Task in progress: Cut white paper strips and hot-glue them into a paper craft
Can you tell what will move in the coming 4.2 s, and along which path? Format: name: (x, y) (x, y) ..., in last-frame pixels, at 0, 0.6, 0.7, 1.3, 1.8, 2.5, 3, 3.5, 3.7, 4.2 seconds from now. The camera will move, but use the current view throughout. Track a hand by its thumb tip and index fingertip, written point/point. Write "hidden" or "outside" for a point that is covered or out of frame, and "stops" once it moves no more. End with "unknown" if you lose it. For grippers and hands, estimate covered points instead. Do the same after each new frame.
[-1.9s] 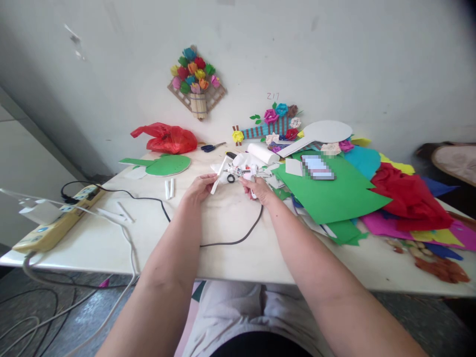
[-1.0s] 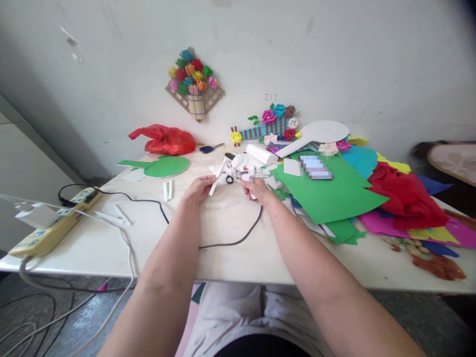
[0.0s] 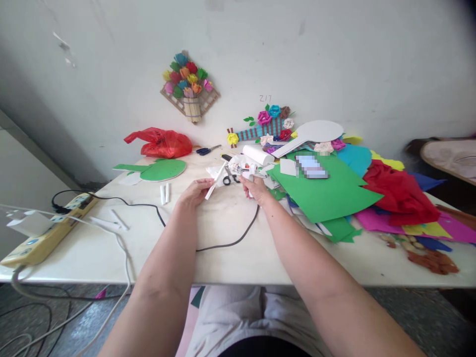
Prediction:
long white rolled paper strip: (215, 180) (215, 180) (214, 177) (211, 175) (211, 174) (209, 173) (207, 173) (204, 171) stops
white hot glue gun: (242, 174) (246, 171) (239, 174) (231, 178) (230, 179) (228, 181) (226, 182) stops
left hand: (214, 184)/(215, 182) (215, 183)/(214, 181) (214, 181)/(213, 178) (212, 179)/(210, 176) (211, 180)/(211, 175) (210, 178)/(210, 174) (207, 177)/(207, 174) (205, 176)/(204, 172) stops
right hand: (239, 177)/(244, 186) (240, 174)/(244, 184) (238, 176)/(242, 186) (232, 182)/(239, 192) (230, 184)/(238, 193) (229, 186)/(237, 193) (228, 189)/(237, 194) stops

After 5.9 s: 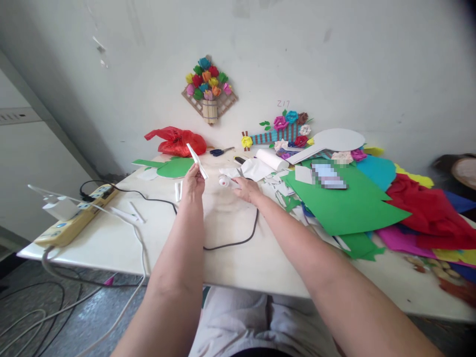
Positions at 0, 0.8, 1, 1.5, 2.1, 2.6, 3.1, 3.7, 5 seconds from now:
long white rolled paper strip: (196, 162) (225, 158) (229, 158) (232, 163) (217, 162) (204, 162) (207, 163) (220, 164) (219, 165)
white hot glue gun: (230, 182) (236, 185) (236, 185) (236, 185) (236, 185) (225, 182) (249, 174) (251, 172) (245, 175)
left hand: (198, 164)/(196, 163) (228, 162)/(225, 160) (232, 163)/(229, 163) (235, 167)/(232, 166) (222, 164)/(219, 164) (209, 164)/(205, 164) (209, 164)/(205, 163) (226, 172)/(223, 170) (225, 172)/(221, 172)

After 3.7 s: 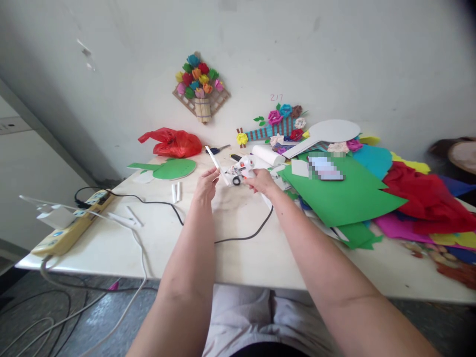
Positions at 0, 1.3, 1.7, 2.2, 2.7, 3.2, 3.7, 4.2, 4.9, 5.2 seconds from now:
long white rolled paper strip: (215, 163) (214, 164) (211, 164) (214, 165) (210, 165) (213, 165) (210, 168) (223, 173) stops
white hot glue gun: (245, 169) (238, 173) (236, 174) (240, 173) (237, 174) (237, 174) (240, 172) (257, 174) (255, 177) (255, 177)
left hand: (221, 171)/(218, 168) (220, 171)/(216, 171) (217, 171)/(214, 170) (219, 170)/(216, 170) (217, 170)/(213, 170) (219, 170)/(216, 171) (216, 171)/(212, 172) (224, 175)/(223, 172) (225, 177)/(227, 171) (226, 177)/(228, 171)
right hand: (244, 182)/(244, 179) (240, 183)/(241, 182) (243, 185)/(242, 184) (245, 183)/(245, 184) (245, 186)/(244, 185) (243, 186)/(243, 184) (246, 181)/(247, 181) (257, 179)/(256, 182) (255, 184)/(254, 187) (255, 184)/(254, 187)

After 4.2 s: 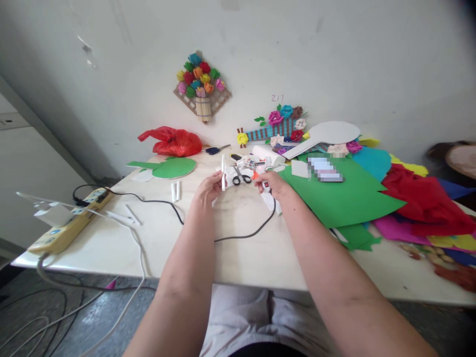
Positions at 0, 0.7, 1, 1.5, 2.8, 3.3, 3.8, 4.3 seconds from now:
long white rolled paper strip: (223, 173) (225, 172) (226, 172) (227, 173) (229, 181) (225, 173) (224, 166) (199, 157)
white hot glue gun: (258, 174) (256, 177) (256, 177) (257, 176) (258, 172) (261, 170) (259, 173) (228, 178)
left hand: (224, 175)/(223, 171) (225, 176)/(227, 170) (226, 176)/(228, 171) (226, 176)/(228, 172) (230, 182)/(232, 176) (224, 178)/(226, 169) (222, 173)/(221, 166) (202, 161)/(195, 157)
right hand: (257, 179)/(256, 182) (255, 184)/(254, 187) (255, 184)/(254, 187) (255, 184)/(253, 185) (256, 177)/(257, 181) (259, 178)/(259, 181) (257, 179)/(258, 183) (235, 188)/(230, 178)

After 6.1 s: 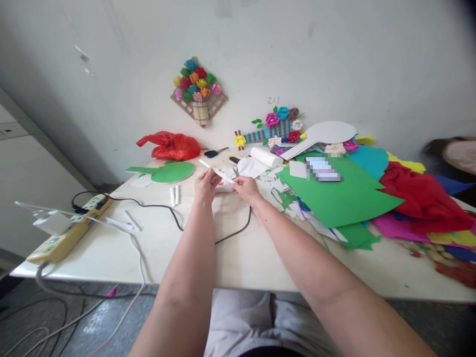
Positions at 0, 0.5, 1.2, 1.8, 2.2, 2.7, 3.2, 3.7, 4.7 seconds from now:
long white rolled paper strip: (216, 172) (218, 172) (225, 171) (227, 172) (225, 173) stops
left hand: (214, 167)/(214, 170) (213, 168)/(212, 171) (229, 169)/(227, 174) (229, 171)/(228, 172) (223, 169)/(224, 171) (221, 168)/(222, 171) (225, 170)/(227, 173) (224, 169)/(225, 173) (223, 169)/(223, 171)
right hand: (232, 185)/(229, 186) (231, 182)/(232, 177) (231, 180)/(233, 178) (232, 178)/(234, 180) (233, 181)/(234, 184) stops

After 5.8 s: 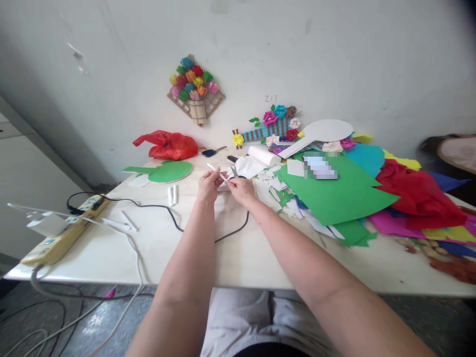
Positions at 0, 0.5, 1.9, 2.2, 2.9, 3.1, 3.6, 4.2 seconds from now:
left hand: (220, 168)/(219, 172) (213, 165)/(215, 170) (216, 168)/(215, 172) (214, 169)/(214, 170) (213, 168)/(212, 169) (212, 168)/(212, 169) (206, 161)/(216, 169) (224, 169)/(222, 177)
right hand: (226, 182)/(228, 189) (225, 183)/(226, 189) (235, 173)/(232, 177) (233, 171)/(229, 181) (224, 187)/(226, 190) (225, 186)/(227, 191) (229, 180)/(227, 185) (232, 169)/(226, 183)

